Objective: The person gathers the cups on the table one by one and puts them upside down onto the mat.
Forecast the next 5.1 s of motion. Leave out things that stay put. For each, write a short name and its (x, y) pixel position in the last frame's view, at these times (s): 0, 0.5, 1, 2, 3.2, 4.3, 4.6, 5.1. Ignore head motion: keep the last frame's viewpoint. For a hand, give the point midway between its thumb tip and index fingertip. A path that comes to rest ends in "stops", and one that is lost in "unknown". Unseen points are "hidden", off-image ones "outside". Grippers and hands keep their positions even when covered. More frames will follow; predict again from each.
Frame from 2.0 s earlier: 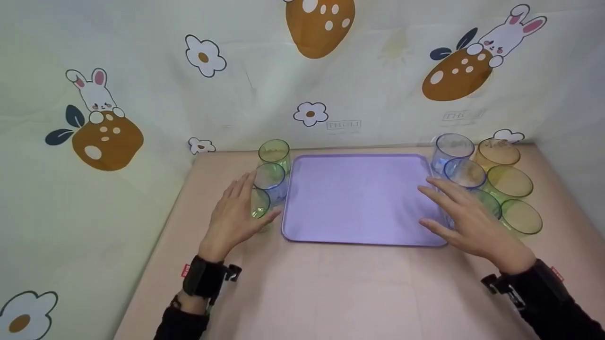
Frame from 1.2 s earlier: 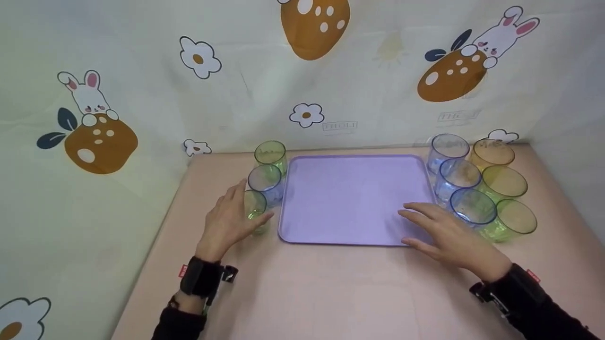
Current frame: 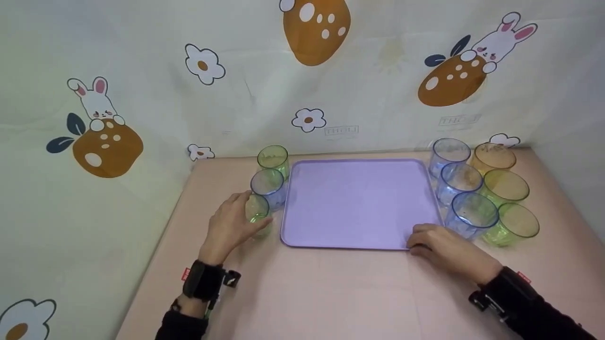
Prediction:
green plastic cup: (258, 212) (258, 211) (260, 206) (268, 205) (274, 203) (279, 202) (280, 203) (285, 202)
left hand: (256, 209) (255, 207) (258, 202) (266, 202) (270, 199) (276, 197) (278, 199) (283, 198)

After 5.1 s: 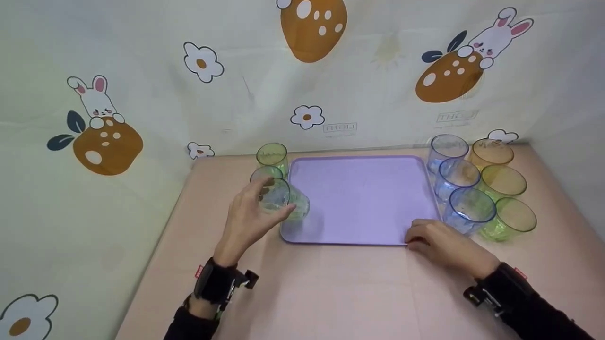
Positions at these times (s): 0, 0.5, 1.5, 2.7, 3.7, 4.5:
green plastic cup: (284, 198) (298, 195) (344, 195) (367, 186) (392, 167) (407, 163)
left hand: (281, 194) (293, 190) (323, 190) (334, 231) (330, 244) (330, 245)
right hand: (402, 248) (389, 232) (362, 200) (379, 185) (395, 157) (407, 156)

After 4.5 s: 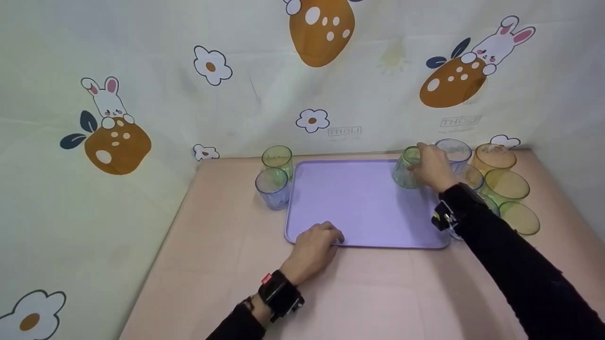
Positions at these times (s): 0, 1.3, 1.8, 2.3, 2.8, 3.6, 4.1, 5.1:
left hand: (334, 247) (332, 246) (332, 247) (330, 247) (297, 204) (261, 192) (264, 195) (266, 194)
right hand: (410, 160) (395, 238) (398, 252) stops

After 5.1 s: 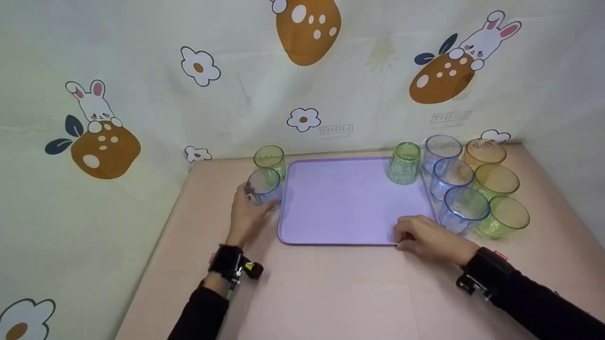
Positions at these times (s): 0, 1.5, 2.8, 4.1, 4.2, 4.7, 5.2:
blue plastic cup: (266, 188) (266, 187) (266, 188) (273, 180) (276, 179) (288, 181) (292, 183)
left hand: (259, 195) (261, 190) (260, 190) (268, 183) (271, 182) (283, 184) (286, 184)

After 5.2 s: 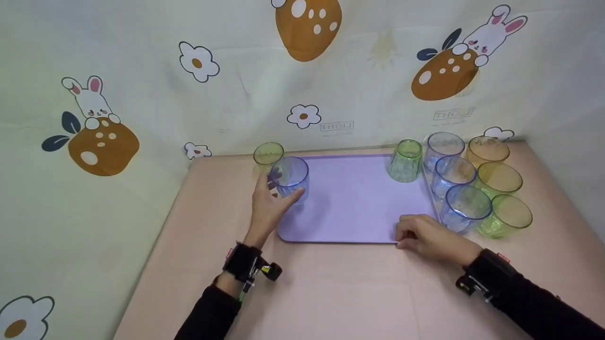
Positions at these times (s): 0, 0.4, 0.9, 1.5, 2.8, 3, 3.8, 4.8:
blue plastic cup: (291, 180) (289, 179) (289, 179) (304, 174) (340, 167) (347, 166) (357, 155) (368, 159)
left hand: (286, 181) (285, 181) (284, 179) (300, 176) (346, 169) (350, 168) (368, 164) (363, 175)

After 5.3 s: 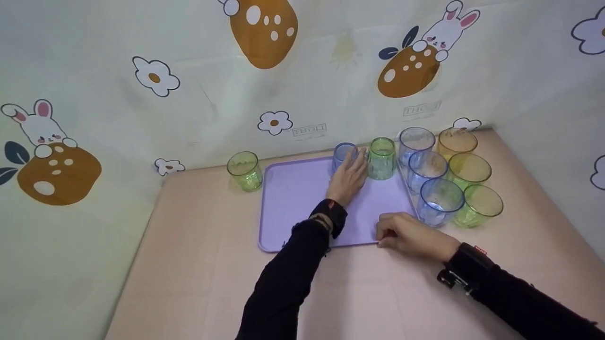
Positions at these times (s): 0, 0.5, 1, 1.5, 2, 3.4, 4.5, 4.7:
left hand: (356, 174) (358, 175) (359, 178) (357, 182) (296, 167) (242, 164) (255, 165) (260, 168)

